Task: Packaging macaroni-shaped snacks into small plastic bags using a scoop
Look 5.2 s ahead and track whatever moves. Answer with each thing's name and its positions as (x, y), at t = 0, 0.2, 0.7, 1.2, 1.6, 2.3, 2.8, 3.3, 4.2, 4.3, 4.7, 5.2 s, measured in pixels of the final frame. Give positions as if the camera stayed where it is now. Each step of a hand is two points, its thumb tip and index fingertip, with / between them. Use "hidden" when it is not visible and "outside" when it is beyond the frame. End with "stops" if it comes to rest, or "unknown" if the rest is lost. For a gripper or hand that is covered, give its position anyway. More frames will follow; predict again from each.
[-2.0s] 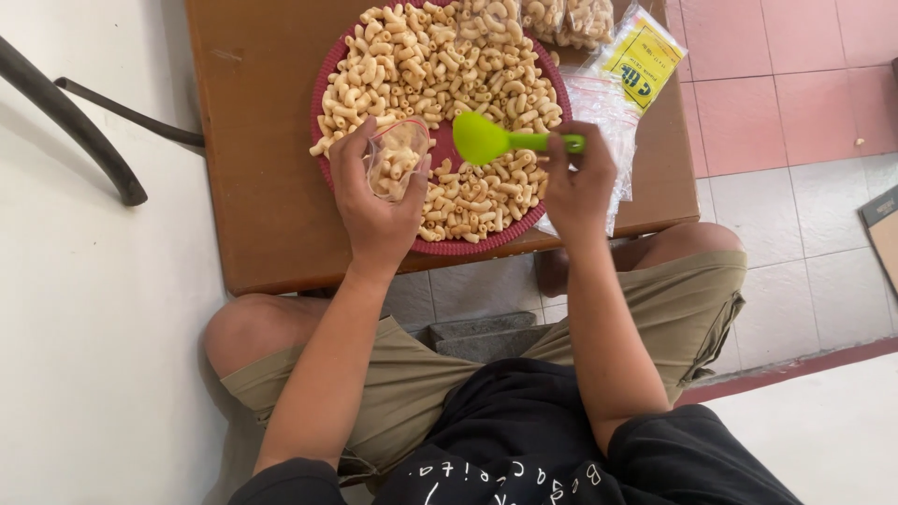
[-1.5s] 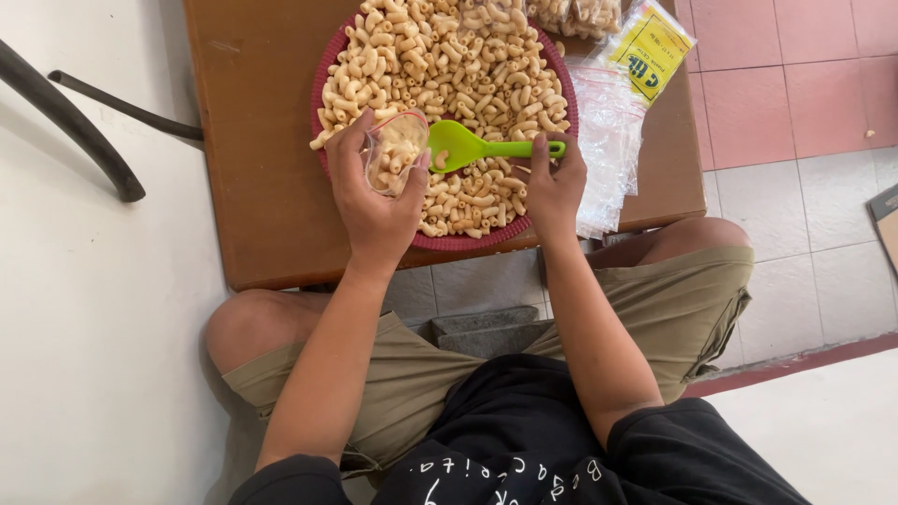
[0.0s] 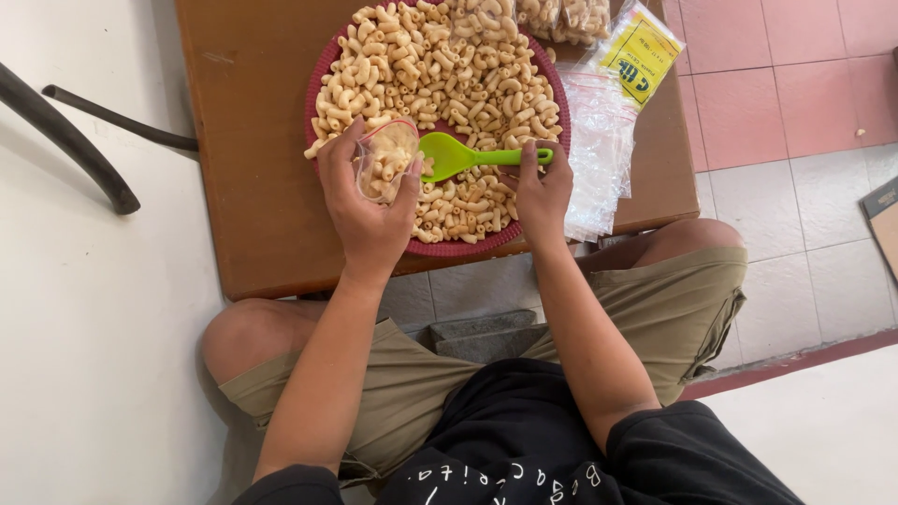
green plastic scoop: (470, 157) (488, 153) (524, 105) (521, 99) (478, 144) (475, 154) (517, 111) (505, 112) (458, 151) (459, 151) (482, 146) (476, 152)
right hand: (533, 145)/(527, 145) (556, 139)/(547, 140) (641, 123)/(624, 116) (641, 147)/(635, 122) (531, 140)/(531, 137) (547, 143)/(536, 144) (621, 121)/(609, 115) (634, 158)/(624, 132) (515, 149)/(512, 143) (516, 148)/(513, 143) (546, 143)/(543, 139) (542, 141)/(536, 139)

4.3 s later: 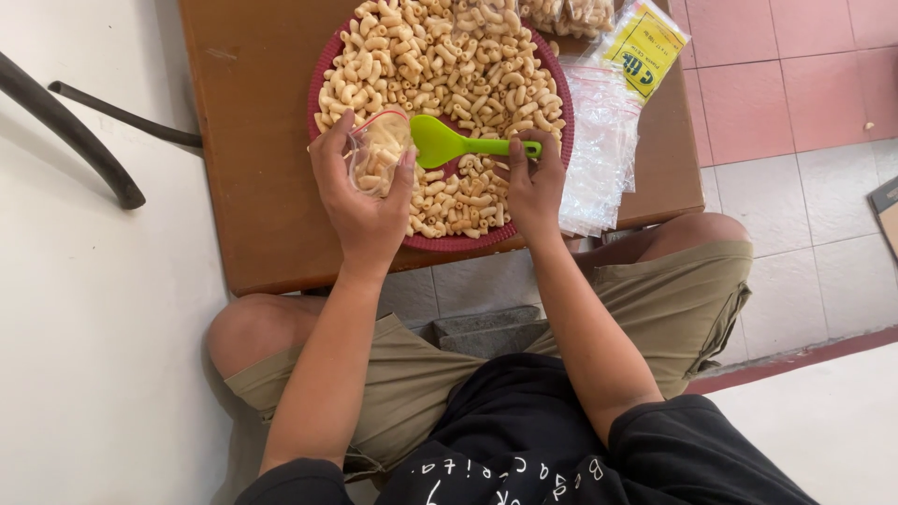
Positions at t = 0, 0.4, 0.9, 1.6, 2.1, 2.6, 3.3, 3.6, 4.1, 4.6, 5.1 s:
green plastic scoop: (462, 144) (485, 139) (479, 145) (478, 142) (486, 142) (484, 117) (473, 146) (469, 149) (517, 109) (491, 109) (470, 144)
left hand: (412, 152)/(351, 116) (413, 151)/(352, 116) (416, 151)/(355, 115) (417, 152)/(357, 115) (417, 151)/(356, 115) (427, 155)/(373, 115) (411, 151)/(351, 113) (410, 153)/(352, 115) (418, 152)/(360, 115) (423, 153)/(364, 116) (407, 151)/(347, 113)
right hand: (519, 141)/(516, 136) (549, 136)/(546, 132) (545, 135)/(539, 132) (540, 136)/(536, 133) (559, 133)/(550, 134) (599, 151)/(592, 132) (526, 143)/(526, 138) (528, 138)/(526, 136) (613, 114)/(603, 108) (613, 152)/(605, 128) (526, 138)/(524, 136)

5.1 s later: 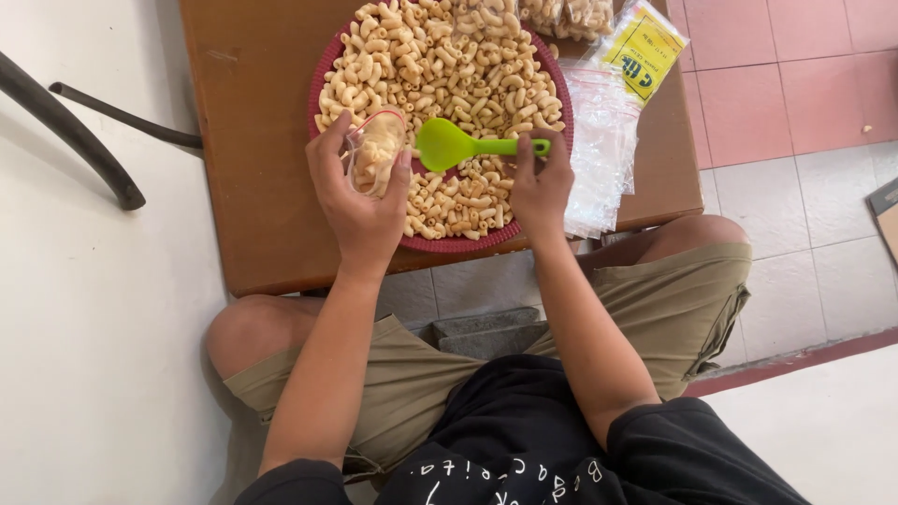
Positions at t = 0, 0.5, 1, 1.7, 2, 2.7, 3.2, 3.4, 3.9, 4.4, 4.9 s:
green plastic scoop: (470, 146) (463, 152) (507, 118) (520, 94) (487, 141) (459, 150) (499, 128) (515, 106) (485, 120) (491, 142) (469, 151)
right hand: (526, 141)/(523, 138) (519, 142)/(518, 139) (592, 116)/(581, 114) (635, 138)/(628, 115) (540, 137)/(539, 135) (513, 142)/(511, 140) (576, 124)/(565, 124) (623, 117)/(612, 109) (603, 157)/(594, 137) (540, 136)/(542, 134) (529, 141)/(523, 141)

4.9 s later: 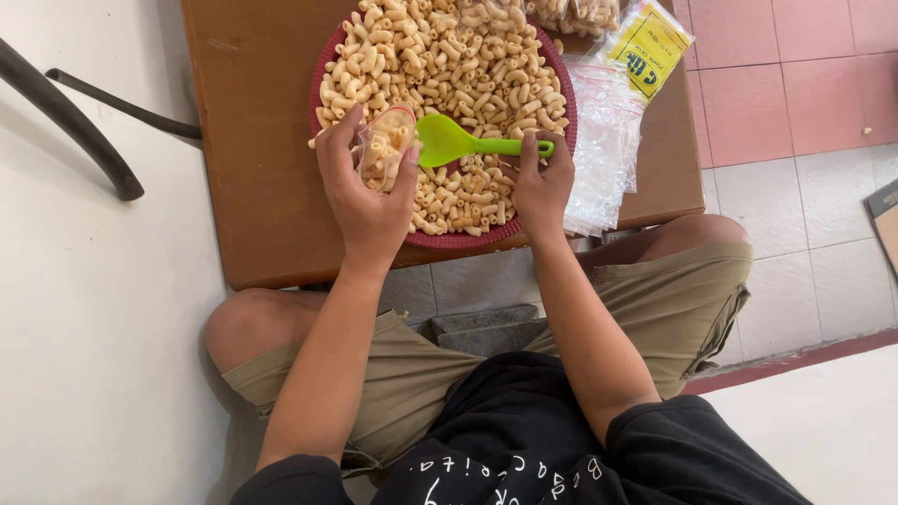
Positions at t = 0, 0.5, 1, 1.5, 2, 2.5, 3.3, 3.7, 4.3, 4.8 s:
green plastic scoop: (471, 144) (464, 144) (494, 147) (514, 109) (475, 122) (523, 89) (475, 137) (506, 121) (480, 123) (521, 110)
right hand: (533, 136)/(527, 135) (524, 134)/(520, 133) (569, 132)/(558, 136) (614, 112)/(600, 111) (588, 146)/(582, 127) (633, 129)/(628, 108) (538, 134)/(536, 131) (585, 120)/(577, 120) (592, 152)/(585, 134) (601, 114)/(600, 106)

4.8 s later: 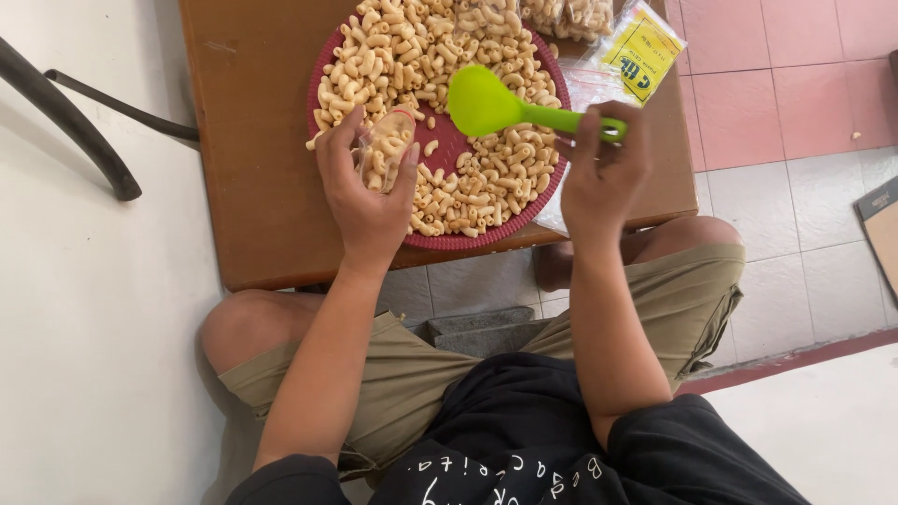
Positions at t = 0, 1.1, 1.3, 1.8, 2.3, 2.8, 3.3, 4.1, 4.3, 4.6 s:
green plastic scoop: (516, 112) (493, 130) (516, 99) (479, 111) (500, 127) (461, 148) (501, 133) (461, 157) (475, 146) (499, 127)
right hand: (595, 117)/(594, 109) (571, 123)/(561, 125) (626, 114)/(616, 106) (585, 157)/(580, 139) (554, 124)/(553, 119) (521, 139)/(519, 138) (560, 127)/(557, 124) (518, 138)/(515, 139) (536, 133)/(531, 133) (561, 125)/(558, 122)

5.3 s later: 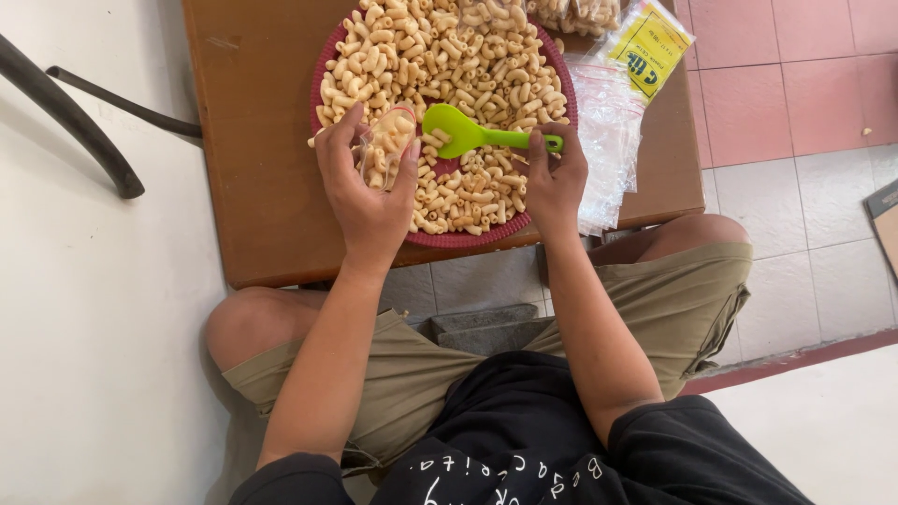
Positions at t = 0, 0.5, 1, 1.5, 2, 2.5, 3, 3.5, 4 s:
green plastic scoop: (478, 135) (485, 138) (476, 146) (510, 112) (476, 115) (492, 113) (498, 134) (472, 151) (472, 151)
small clear zip bag of macaroni snacks: (387, 146) (388, 145) (387, 145) (390, 146) (386, 150) (391, 149) (394, 148) (402, 151) (449, 161)
left hand: (414, 143)/(357, 106) (414, 143)/(358, 106) (414, 144)/(360, 106) (416, 142)/(360, 106) (419, 144)/(362, 103) (418, 144)/(371, 107) (418, 144)/(369, 107) (422, 148)/(375, 114) (475, 198)/(385, 108)
right hand: (538, 134)/(535, 128) (549, 132)/(545, 131) (542, 134)/(537, 134) (594, 113)/(585, 112) (585, 135)/(578, 120) (599, 146)/(595, 132) (554, 128)/(554, 127) (453, 193)/(472, 131) (434, 206)/(434, 142)

